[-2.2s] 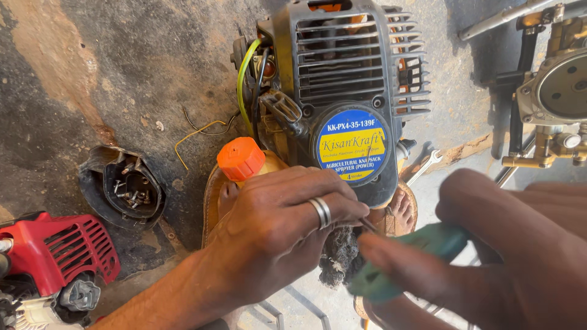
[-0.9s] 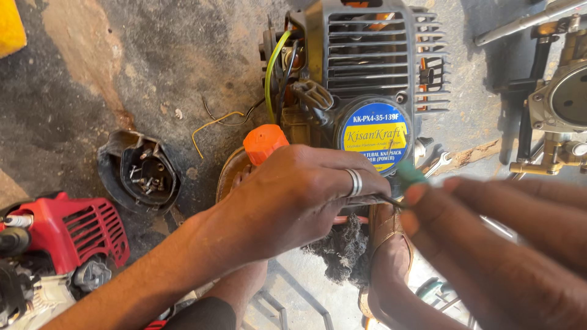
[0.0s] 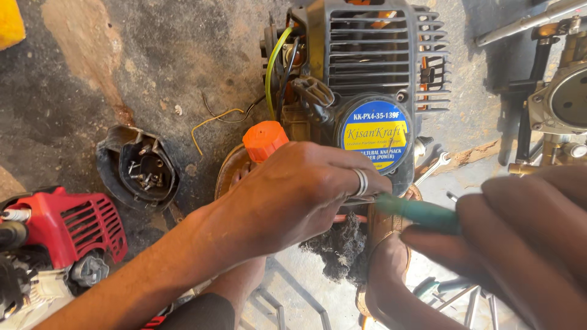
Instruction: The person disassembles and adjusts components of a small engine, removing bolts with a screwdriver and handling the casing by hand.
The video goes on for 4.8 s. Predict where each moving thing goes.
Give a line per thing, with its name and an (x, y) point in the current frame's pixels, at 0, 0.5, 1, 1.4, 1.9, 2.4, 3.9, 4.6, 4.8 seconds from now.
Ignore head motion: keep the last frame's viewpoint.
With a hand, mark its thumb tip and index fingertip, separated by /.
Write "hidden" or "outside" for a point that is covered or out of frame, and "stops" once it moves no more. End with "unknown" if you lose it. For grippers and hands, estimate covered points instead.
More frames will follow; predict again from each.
green T-handle screwdriver: (417, 213) (417, 222) (428, 212) (429, 219) (410, 197) (427, 221) (421, 216) (409, 215) (386, 191)
left hand: (344, 208)/(388, 196) (343, 208)/(387, 193) (343, 202)/(382, 193) (339, 202)/(379, 195) (341, 204)/(380, 190) (346, 210)/(382, 192) (353, 200)/(386, 187) (352, 201)/(380, 187) (349, 188)/(382, 181)
right hand: (439, 257)/(432, 223) (428, 259)/(420, 220) (459, 261)/(453, 212) (467, 261)/(454, 206) (458, 266)/(442, 208) (450, 266)/(429, 204) (452, 272)/(420, 202) (447, 272)/(410, 201) (444, 273)/(407, 203)

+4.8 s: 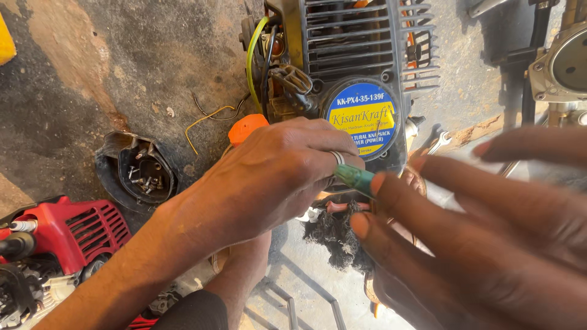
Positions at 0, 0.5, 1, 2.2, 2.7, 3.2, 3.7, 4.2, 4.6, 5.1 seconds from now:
green T-handle screwdriver: (361, 181) (402, 193) (391, 174) (391, 181) (387, 229) (367, 262) (386, 216) (402, 229) (418, 243) (445, 264)
left hand: (325, 181)/(358, 171) (324, 180)/(356, 168) (328, 188)/(355, 166) (321, 195)/(355, 105) (323, 203)/(354, 100) (333, 206)/(368, 105) (342, 206)/(367, 102) (356, 183)/(352, 78) (355, 170)/(353, 88) (354, 201)/(366, 106)
right hand: (426, 263)/(381, 193) (427, 263)/(377, 194) (417, 254)/(361, 186) (416, 270)/(357, 200) (418, 273)/(328, 195) (392, 249)/(364, 184) (384, 258)/(348, 203) (341, 183)/(335, 167) (372, 186)/(350, 150) (385, 223)/(349, 168)

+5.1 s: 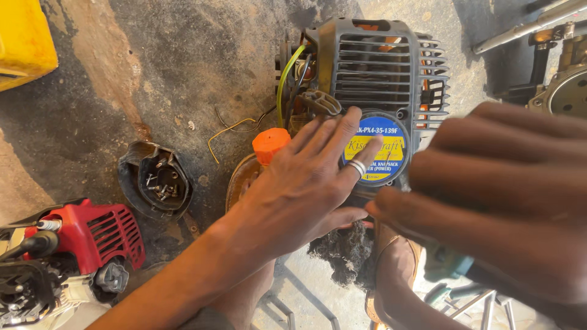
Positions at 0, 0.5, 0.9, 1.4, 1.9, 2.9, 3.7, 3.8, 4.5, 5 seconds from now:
green T-handle screwdriver: (445, 261) (422, 94) (402, 92) (396, 96) (390, 112) (389, 130) (382, 94) (389, 99) (383, 110) (387, 102)
left hand: (362, 214)/(374, 132) (346, 115)/(347, 105) (347, 103)/(329, 100) (344, 108)/(329, 104) (343, 112)/(330, 105) (332, 116)/(357, 101) (338, 105)/(364, 94) (339, 107)/(365, 96) (347, 112)/(362, 104) (345, 109)/(360, 97)
right hand: (394, 229)/(364, 181) (390, 114)/(386, 61) (402, 108)/(397, 74) (395, 112)/(388, 73) (394, 119)/(380, 73) (368, 128)/(342, 67) (415, 153)/(390, 114) (398, 143)/(365, 104) (371, 106)/(354, 62) (391, 110)/(381, 73)

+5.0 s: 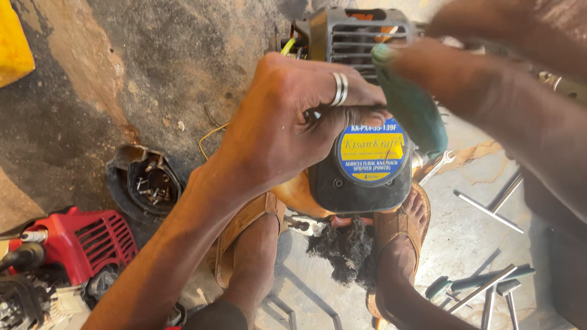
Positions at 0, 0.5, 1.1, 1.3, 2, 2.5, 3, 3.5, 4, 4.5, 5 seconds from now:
green T-handle screwdriver: (410, 103) (406, 125) (397, 108) (407, 110) (396, 118) (397, 118) (403, 97) (402, 112) (411, 103) (409, 113) (406, 120)
left hand: (360, 110)/(378, 97) (344, 115)/(369, 104) (350, 115)/(373, 99) (348, 117)/(371, 102) (348, 116)/(369, 100) (352, 119)/(373, 103) (357, 122)/(375, 104) stops
right hand: (414, 112)/(404, 69) (410, 104)/(402, 62) (402, 123)/(394, 84) (406, 109)/(401, 69) (406, 119)/(405, 81) (420, 133)/(421, 102) (413, 145)/(414, 113) (400, 139)/(405, 108) (430, 142)/(422, 110) (416, 118)/(430, 92) (402, 99)/(397, 59)

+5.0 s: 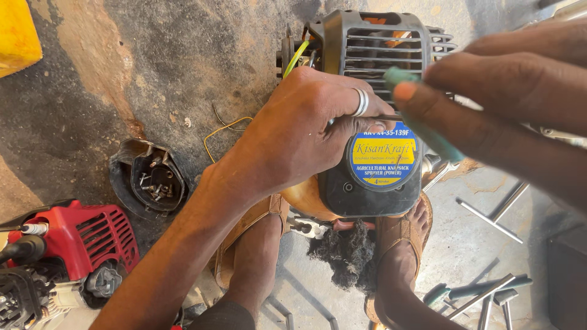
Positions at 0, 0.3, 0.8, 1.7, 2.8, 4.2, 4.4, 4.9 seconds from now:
green T-handle screwdriver: (422, 121) (426, 127) (407, 138) (377, 143) (454, 248) (425, 225) (411, 263) (429, 246)
left hand: (372, 126)/(392, 108) (369, 168)/(371, 83) (367, 192)/(345, 88) (386, 195)/(343, 92) (363, 217)/(369, 201) (352, 214)/(343, 132) (366, 218)/(343, 134) (359, 205)/(344, 132)
right hand: (419, 101)/(415, 64) (455, 130)/(452, 86) (441, 159)/(403, 99) (364, 105)/(387, 84) (427, 214)/(421, 174) (390, 274)/(378, 302) (401, 298)/(397, 326) (381, 226)/(360, 246)

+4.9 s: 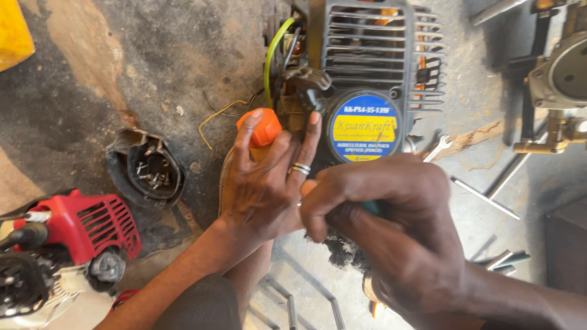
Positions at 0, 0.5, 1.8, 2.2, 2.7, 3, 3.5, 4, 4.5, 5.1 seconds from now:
green T-handle screwdriver: (367, 207) hidden (461, 207) (452, 219) (390, 188) (389, 181) (428, 244) (427, 244) (430, 237) (486, 80)
left hand: (332, 184)/(310, 112) (339, 201)/(303, 120) (342, 204)/(302, 124) (368, 203)/(370, 148) (388, 197)/(383, 169) (387, 190)/(395, 138) (387, 172)/(395, 135) (382, 172)/(392, 138) (371, 199)/(379, 186) (415, 115)/(430, 102)
right hand: (325, 192)/(301, 210) (385, 251)/(399, 271) (474, 111)/(455, 140) (453, 256)/(463, 177) (424, 262)/(425, 245) (389, 312)/(389, 302) (389, 285)/(370, 312) (423, 276)/(418, 288) (436, 273)/(389, 282) (440, 96)/(428, 50)

